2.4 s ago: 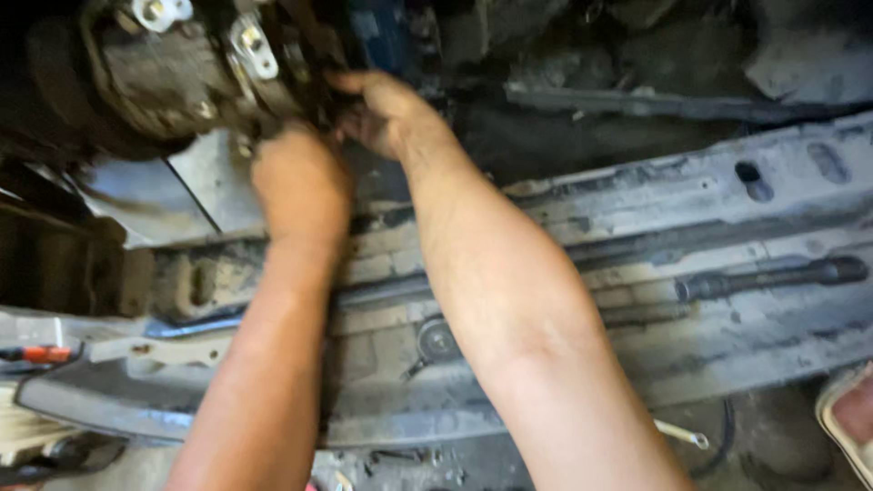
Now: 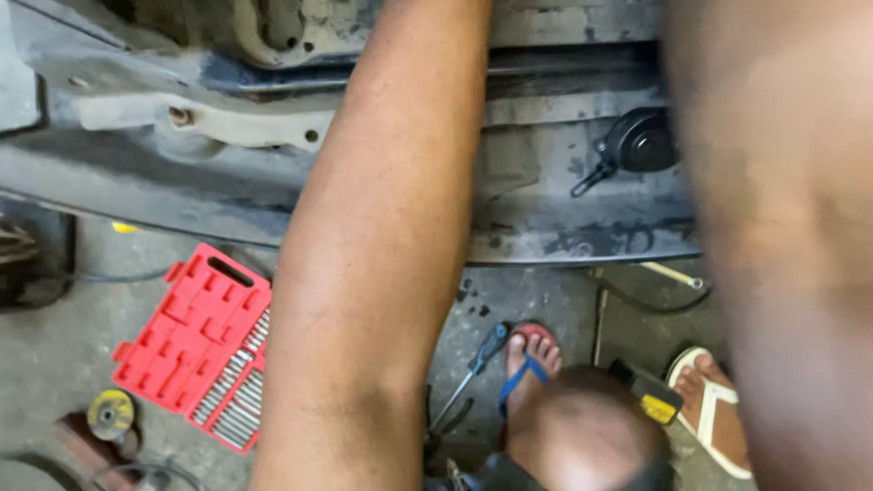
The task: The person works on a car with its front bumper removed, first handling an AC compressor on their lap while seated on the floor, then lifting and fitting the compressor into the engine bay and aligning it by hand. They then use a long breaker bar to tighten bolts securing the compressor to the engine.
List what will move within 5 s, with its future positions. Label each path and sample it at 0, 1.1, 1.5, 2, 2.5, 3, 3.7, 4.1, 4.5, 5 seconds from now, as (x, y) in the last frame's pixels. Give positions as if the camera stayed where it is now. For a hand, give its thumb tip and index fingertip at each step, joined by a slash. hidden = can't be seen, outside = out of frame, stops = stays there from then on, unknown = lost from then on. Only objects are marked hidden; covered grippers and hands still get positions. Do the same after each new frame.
long metal T-handle socket wrench: (599, 334) (585, 372) (756, 402) (652, 85) outside (660, 60) (675, 29) (665, 61) (664, 55) (673, 14)

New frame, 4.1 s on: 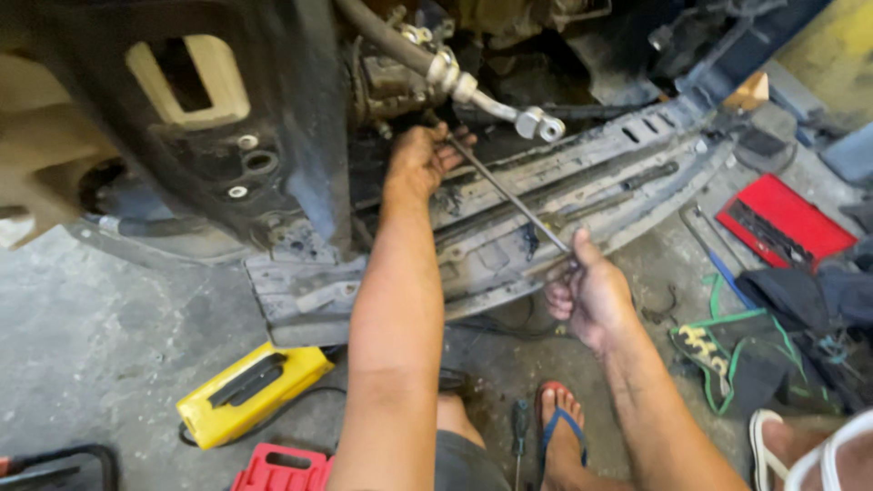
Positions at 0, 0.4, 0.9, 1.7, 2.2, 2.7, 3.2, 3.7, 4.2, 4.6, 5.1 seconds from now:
long metal T-handle socket wrench: (514, 199) (513, 197) (507, 183) (465, 122) (491, 137) (494, 137) (492, 133) stops
left hand: (443, 127)/(447, 124) (443, 122)/(449, 121) (449, 118)/(454, 119) (404, 75)/(431, 67) (424, 78)/(441, 67) (427, 77)/(442, 68) (426, 71)/(433, 66) (424, 74)/(427, 58) stops
right hand: (575, 235)/(568, 252) (571, 219)/(557, 249) (561, 251)/(552, 222) (533, 216)/(506, 154) (548, 221)/(588, 203) (578, 197)/(561, 222) (573, 198)/(540, 262) (578, 202)/(583, 215) (582, 176)/(551, 235) (590, 200)/(571, 246) (557, 195)/(578, 201)

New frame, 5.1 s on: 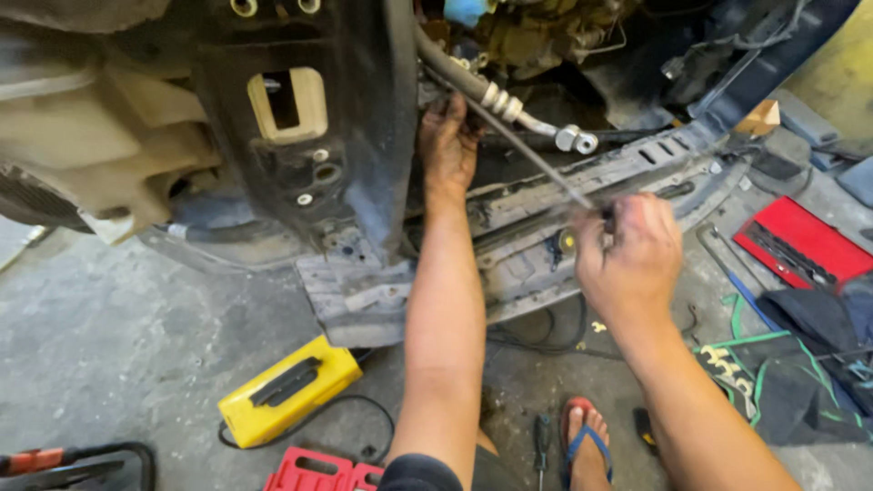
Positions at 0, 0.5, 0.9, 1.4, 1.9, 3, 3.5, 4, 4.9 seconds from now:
long metal T-handle socket wrench: (525, 150) (527, 145) (552, 144) (541, 154) (549, 146) (504, 138) (498, 224) (479, 202) (499, 213)
left hand: (455, 100)/(458, 90) (458, 99)/(462, 92) (456, 88)/(457, 77) (454, 88)/(455, 79) (458, 88)/(464, 80) (449, 89)/(472, 88) (472, 177)/(471, 185) (443, 158)/(460, 158) (447, 155)/(456, 156)
right hand: (586, 206)/(603, 213) (626, 212)/(594, 247) (625, 166)/(621, 193) (619, 178)/(621, 199) (600, 198)/(629, 211) (544, 176)/(540, 183) (538, 289)/(534, 251) (511, 254)/(517, 231) (564, 242)/(528, 269)

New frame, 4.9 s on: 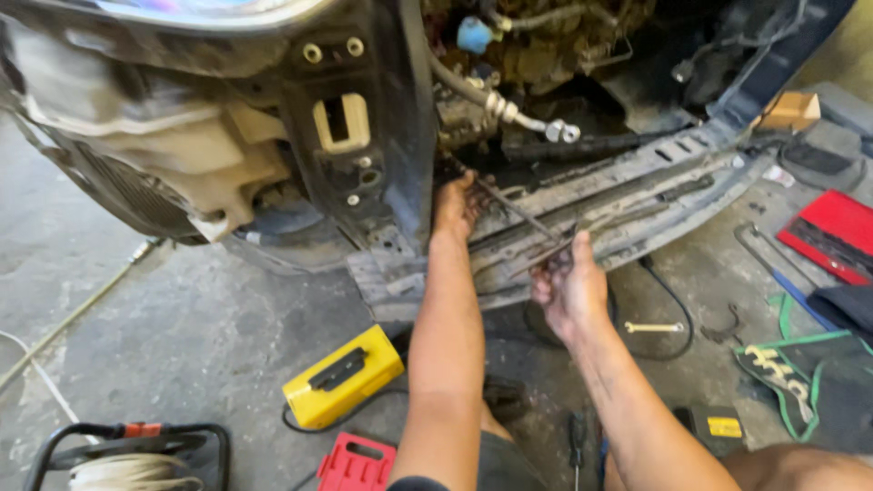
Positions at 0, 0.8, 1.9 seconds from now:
right hand: (576, 232)/(545, 259) (554, 243)/(526, 275) (565, 259)/(544, 282)

